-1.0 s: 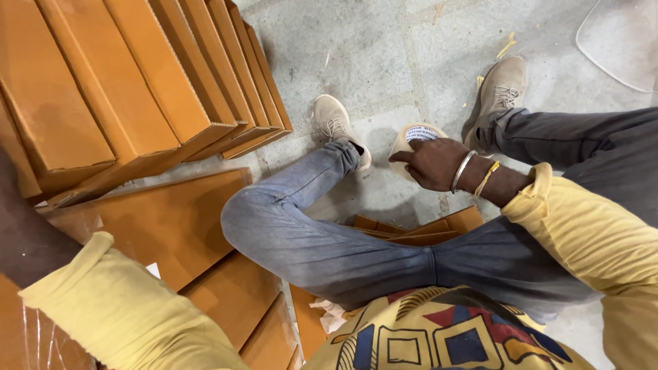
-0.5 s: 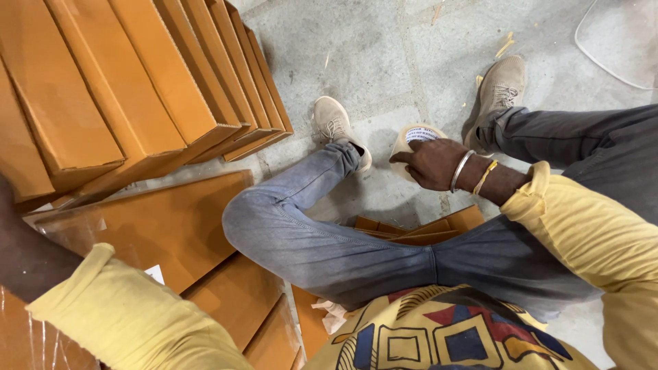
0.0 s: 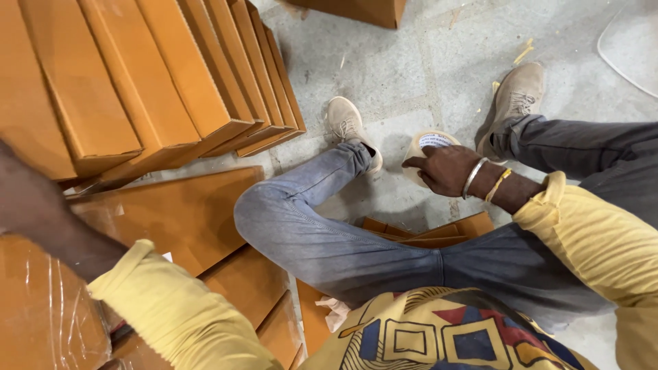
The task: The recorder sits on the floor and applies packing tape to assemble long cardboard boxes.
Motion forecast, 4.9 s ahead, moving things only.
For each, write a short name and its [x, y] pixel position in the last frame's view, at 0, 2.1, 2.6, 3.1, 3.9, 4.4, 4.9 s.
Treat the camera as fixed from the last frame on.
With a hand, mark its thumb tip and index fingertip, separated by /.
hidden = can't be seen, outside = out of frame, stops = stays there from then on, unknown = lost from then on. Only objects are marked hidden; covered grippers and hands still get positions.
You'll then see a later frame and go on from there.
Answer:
roll of clear packing tape: [433, 157] hidden [562, 80] [537, 63] [510, 102] [509, 107] [507, 108]
long orange cardboard box: [347, 9] [452, 77] [466, 103] [455, 109] [465, 96] [449, 103] [447, 107]
left hand: [2, 150]/[14, 155] [388, 145]/[401, 81] [404, 141]/[425, 91] [447, 136]/[456, 85] [515, 80]/[516, 77] [476, 47]/[473, 52] [474, 87]/[453, 85]

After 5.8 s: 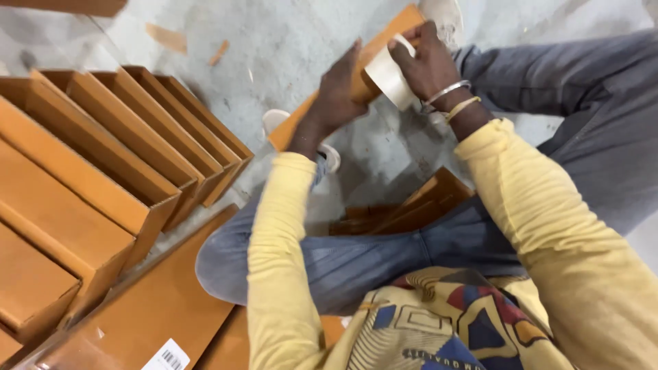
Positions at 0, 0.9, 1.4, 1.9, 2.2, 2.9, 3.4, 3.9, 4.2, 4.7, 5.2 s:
roll of clear packing tape: [393, 72] [400, 97] [421, 110] [424, 130] [449, 112] [407, 99] [396, 100] [319, 161] [314, 195] [306, 168] [316, 168]
left hand: [368, 105]/[357, 41] [374, 94]/[361, 45] [438, 87]/[434, 81] [424, 92]/[424, 92] [417, 88]/[418, 86] [380, 40]/[377, 23] [358, 50]/[354, 39] [320, 151]/[319, 141] [272, 105]/[274, 102] [286, 91]/[273, 82] [291, 93]/[284, 82]
right hand: [396, 47]/[413, 35] [394, 76]/[419, 63] [412, 93]/[415, 82] [418, 100]/[429, 87] [418, 123]/[425, 125] [428, 88]/[426, 80] [405, 90]/[414, 85] [329, 139]/[312, 128] [304, 194]/[306, 143] [296, 159]/[294, 149] [304, 145]/[309, 138]

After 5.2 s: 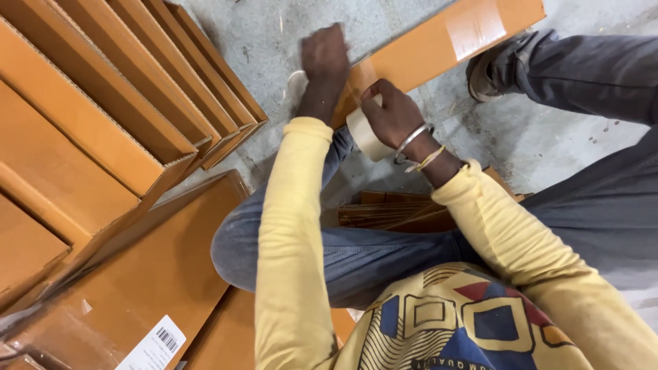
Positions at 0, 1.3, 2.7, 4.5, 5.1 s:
roll of clear packing tape: [371, 132] [374, 127] [403, 142] [434, 135] [468, 140]
long orange cardboard box: [432, 53] [398, 50] [400, 54] [410, 47] [414, 40]
left hand: [348, 43]/[342, 30] [351, 107]/[345, 43] [388, 120]/[387, 121] [377, 110]/[353, 41] [370, 92]/[354, 39]
right hand: [368, 103]/[370, 97] [372, 114]/[371, 113] [390, 136]/[391, 138] [408, 131]/[411, 128] [432, 146]/[432, 139]

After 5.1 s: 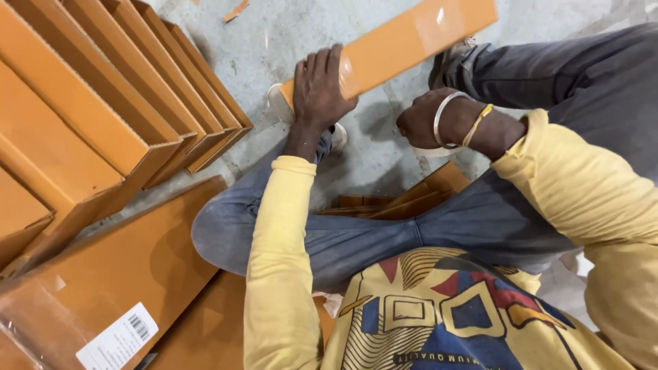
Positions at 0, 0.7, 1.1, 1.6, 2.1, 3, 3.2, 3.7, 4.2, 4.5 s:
roll of clear packing tape: [436, 132] [422, 136] [417, 138] [417, 129] [417, 132] [434, 132] [435, 135] [414, 113] [426, 134] [431, 135]
left hand: [351, 94]/[336, 45] [111, 145]/outside [129, 142]/[36, 158] [147, 153]/[89, 161] [69, 160]/outside [328, 117]/[311, 99] [329, 110]/[313, 93] [365, 119]/[351, 104] [351, 127]/[337, 106] [349, 131]/[334, 110]
right hand: [405, 137]/[406, 133] [404, 149]/[401, 145] [395, 150]/[397, 146] [402, 147]/[392, 143] [402, 151]/[395, 147] [418, 152]/[414, 150] [419, 149]/[416, 149] [390, 124]/[375, 113] [408, 150]/[396, 147] [415, 151]/[404, 149]

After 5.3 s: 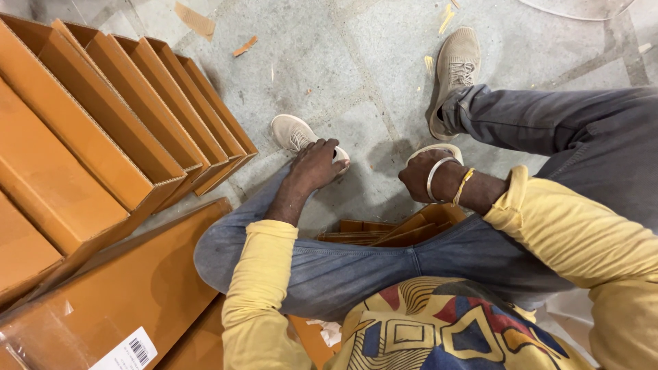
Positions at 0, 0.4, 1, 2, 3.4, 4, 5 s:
roll of clear packing tape: [435, 169] [435, 168] [434, 169] [435, 170] [433, 171] [443, 171] [448, 164]
long orange cardboard box: outside outside outside outside outside outside [364, 41]
left hand: [347, 164]/[335, 144] [347, 165]/[336, 147] [348, 166]/[336, 149] [346, 167]/[335, 150] [334, 147]/[318, 121] outside [341, 74]/[317, 17]
right hand: [417, 188]/[416, 184] [418, 187]/[419, 184] [418, 188]/[418, 185] [418, 187]/[416, 184] [418, 191]/[418, 188] [427, 199]/[428, 193] [425, 185]/[424, 181]

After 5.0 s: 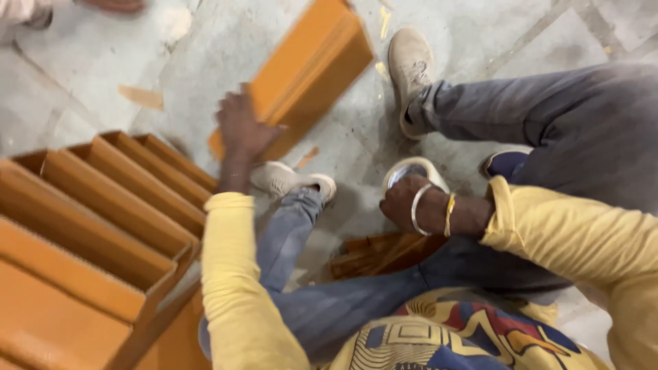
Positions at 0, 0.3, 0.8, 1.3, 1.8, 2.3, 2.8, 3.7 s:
roll of clear packing tape: [415, 185] [414, 155] [469, 8] [390, 68] [399, 1] [329, 95] [329, 102] [338, 125]
long orange cardboard box: [291, 87] [315, 107] [306, 114] [299, 121] [310, 118] [312, 129] [310, 127] [323, 141]
left hand: [281, 125]/[236, 82] [304, 149]/[274, 111] [312, 152]/[267, 106] [313, 148]/[273, 109] [326, 144]/[283, 113] [319, 161]/[274, 134] [309, 174]/[265, 148] [309, 180]/[276, 150]
right hand: [400, 214]/[398, 208] [401, 155]/[394, 155] outside [389, 41]/[380, 46] outside [308, 126]/[302, 113] [310, 131]/[304, 118] [317, 147]/[317, 136]

